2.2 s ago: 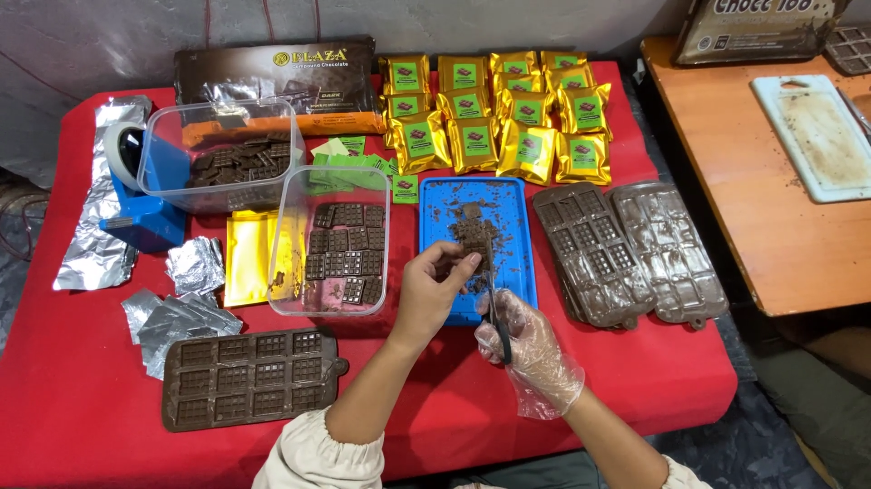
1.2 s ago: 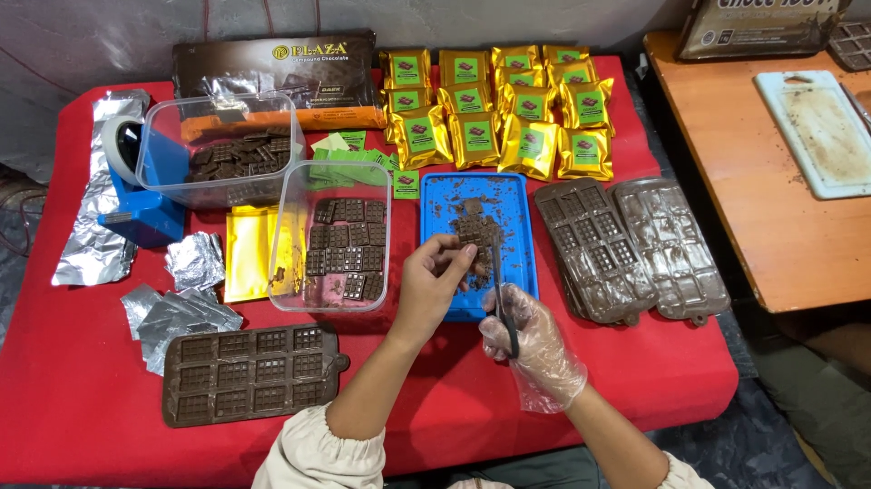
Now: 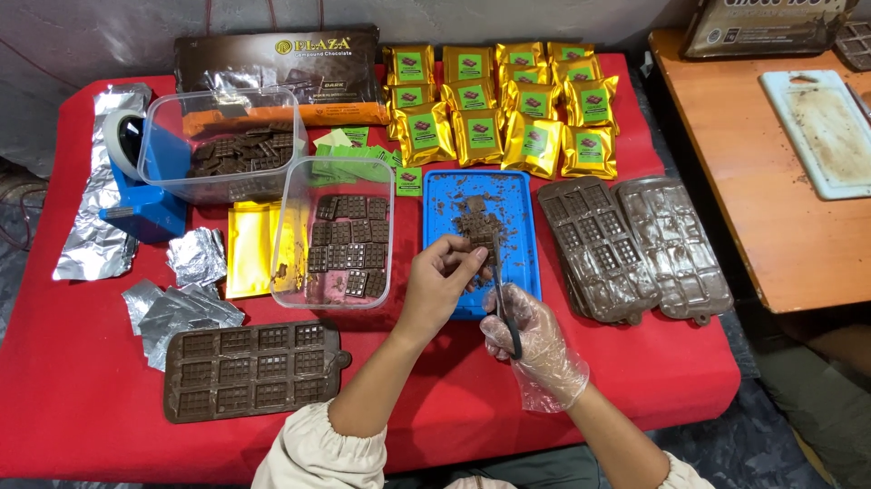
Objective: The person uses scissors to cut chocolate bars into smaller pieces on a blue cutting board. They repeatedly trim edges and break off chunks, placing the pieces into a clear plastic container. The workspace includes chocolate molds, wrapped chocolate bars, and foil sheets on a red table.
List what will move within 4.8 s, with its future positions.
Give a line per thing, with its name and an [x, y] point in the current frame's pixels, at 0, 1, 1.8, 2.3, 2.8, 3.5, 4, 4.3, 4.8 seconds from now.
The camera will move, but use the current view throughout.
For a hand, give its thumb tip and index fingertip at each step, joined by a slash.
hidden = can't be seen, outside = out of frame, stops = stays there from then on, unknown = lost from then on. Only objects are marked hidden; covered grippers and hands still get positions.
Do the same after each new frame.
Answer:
left hand: [484, 249]/[481, 254] [473, 244]/[471, 238] [481, 250]/[476, 247] [480, 251]/[477, 247] [476, 251]/[473, 243] [477, 245]/[475, 232] stops

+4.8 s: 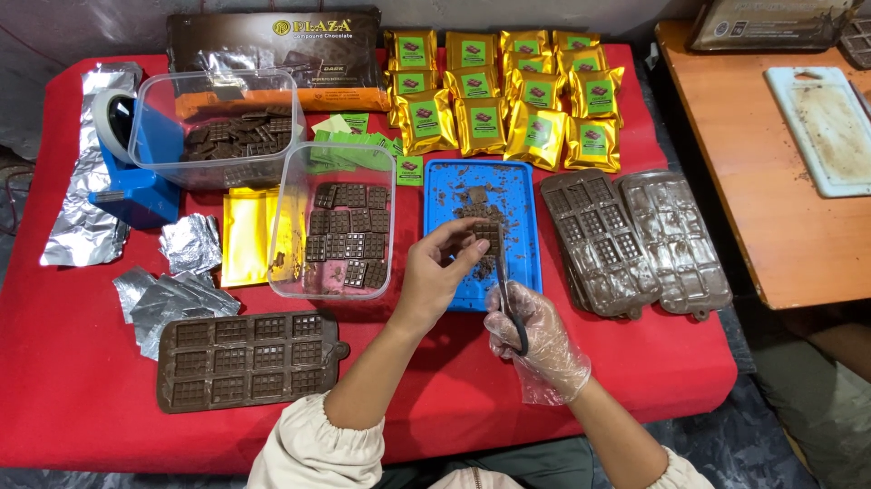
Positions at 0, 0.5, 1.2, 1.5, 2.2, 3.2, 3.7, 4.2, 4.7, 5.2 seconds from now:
small molded chocolate bar: [487, 236] [490, 240] [472, 234] [482, 237] [484, 238] [467, 229] [478, 233] [483, 236] [484, 236] [478, 232]
left hand: [488, 241]/[480, 217] [493, 244]/[488, 221] [471, 235]/[469, 233] [477, 236]/[479, 237] [481, 239]/[482, 238] [471, 234]/[467, 224] [479, 237]/[472, 219] stops

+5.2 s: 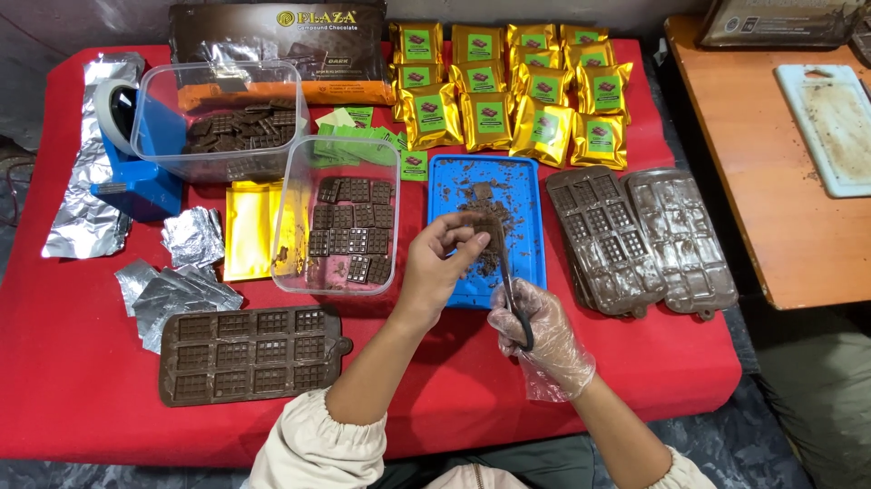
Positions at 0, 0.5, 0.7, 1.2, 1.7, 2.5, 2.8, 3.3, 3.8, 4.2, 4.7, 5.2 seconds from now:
left hand: [487, 236]/[480, 216] [474, 229]/[476, 231] [480, 233]/[480, 237] [487, 236]/[482, 244] [488, 237]/[484, 244] [481, 229]/[479, 224] [486, 236]/[475, 221] [491, 238]/[480, 222] [491, 238]/[479, 221] [496, 246]/[484, 226] [488, 238]/[481, 230] [479, 232]/[478, 229]

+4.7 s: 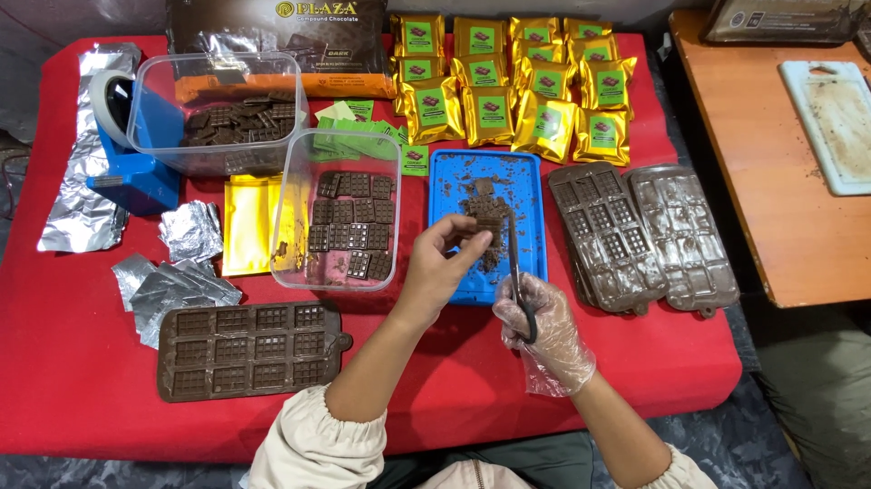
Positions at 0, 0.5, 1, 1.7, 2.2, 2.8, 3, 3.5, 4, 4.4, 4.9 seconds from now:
small molded chocolate bar: [486, 230] [482, 228] [494, 234] [494, 235] [468, 224] [489, 228] [490, 228] [491, 230] [491, 231] [472, 226] [485, 229]

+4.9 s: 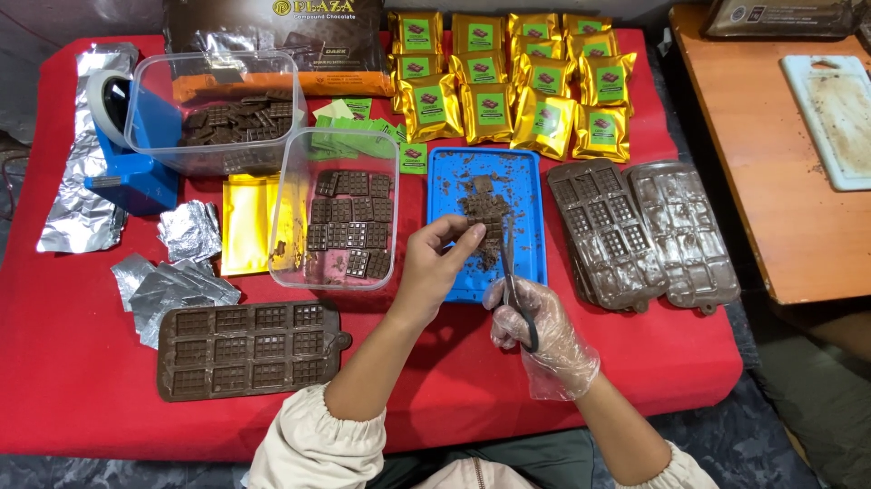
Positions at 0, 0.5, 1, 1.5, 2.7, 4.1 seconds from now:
left hand: [481, 226]/[482, 233] [487, 230]/[485, 239] [487, 231]/[485, 240] [476, 222]/[470, 217] [494, 232]/[487, 215] [474, 225]/[469, 218]

